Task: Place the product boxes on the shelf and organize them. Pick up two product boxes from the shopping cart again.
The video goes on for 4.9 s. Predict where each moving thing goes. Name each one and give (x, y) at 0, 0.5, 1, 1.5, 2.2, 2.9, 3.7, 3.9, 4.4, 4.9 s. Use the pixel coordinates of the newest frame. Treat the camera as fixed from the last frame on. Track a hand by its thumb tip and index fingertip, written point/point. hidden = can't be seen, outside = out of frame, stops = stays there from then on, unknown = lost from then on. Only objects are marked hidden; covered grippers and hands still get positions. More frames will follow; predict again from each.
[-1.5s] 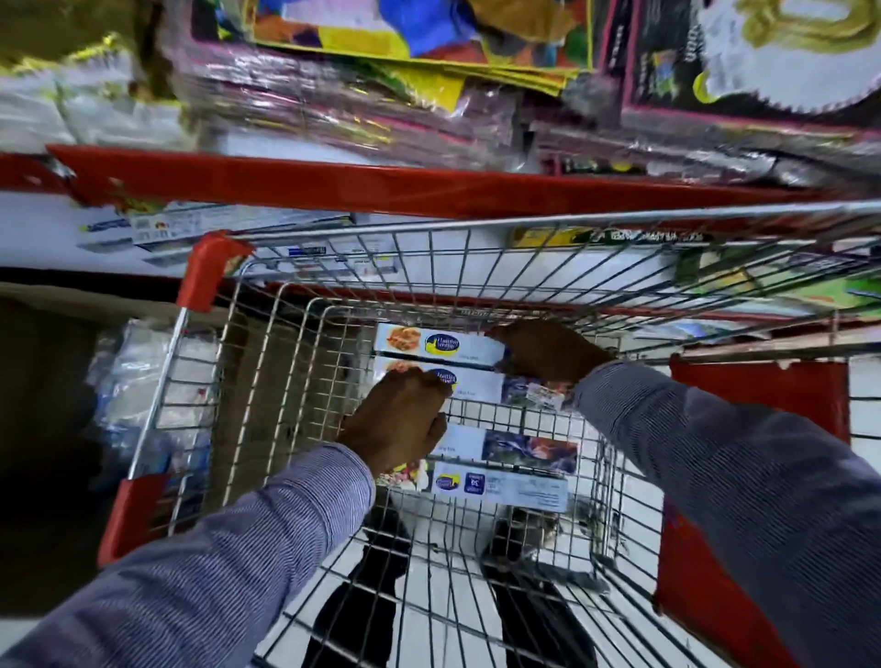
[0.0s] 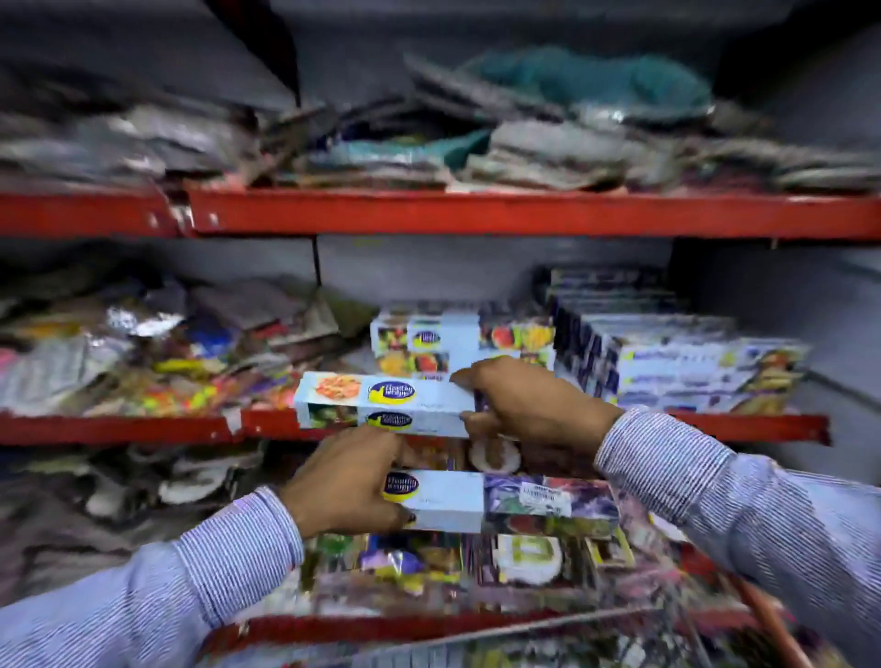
light blue cling film box: (420, 406) (477, 351) (464, 364) (463, 352) stops
light blue cling film box: (479, 503) (475, 397) (456, 401) (466, 381) stops
left hand: (409, 518)/(425, 465) (419, 407)/(435, 367) (404, 409)/(425, 378) (433, 390)/(442, 356) (441, 380)/(447, 358) (449, 423)/(447, 374) outside outside outside outside
right hand: (462, 418)/(470, 401) (489, 357)/(495, 348) (478, 370)/(474, 355) (495, 347)/(483, 346) (493, 374)/(491, 366) (481, 416)/(489, 369) outside outside outside outside

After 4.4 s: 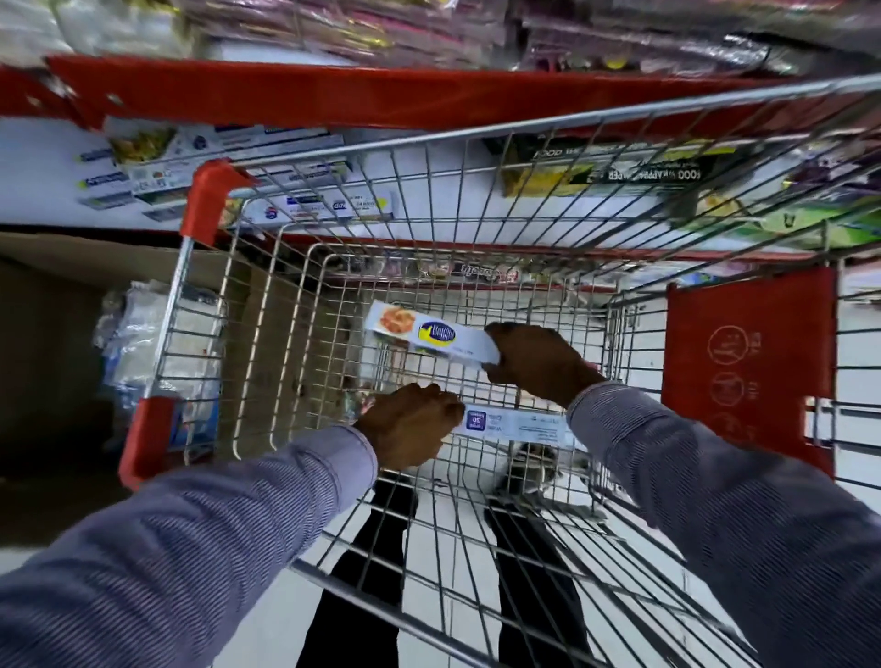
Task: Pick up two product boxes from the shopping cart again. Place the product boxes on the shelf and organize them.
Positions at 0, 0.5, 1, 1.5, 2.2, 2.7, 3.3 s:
light blue cling film box: (465, 343) (491, 236) hidden hidden hidden hidden hidden
light blue cling film box: (471, 420) (481, 396) hidden hidden hidden hidden hidden
left hand: (433, 434)/(445, 417) (439, 406)/(465, 358) unknown
right hand: (484, 363)/(490, 326) (514, 279)/(518, 211) unknown

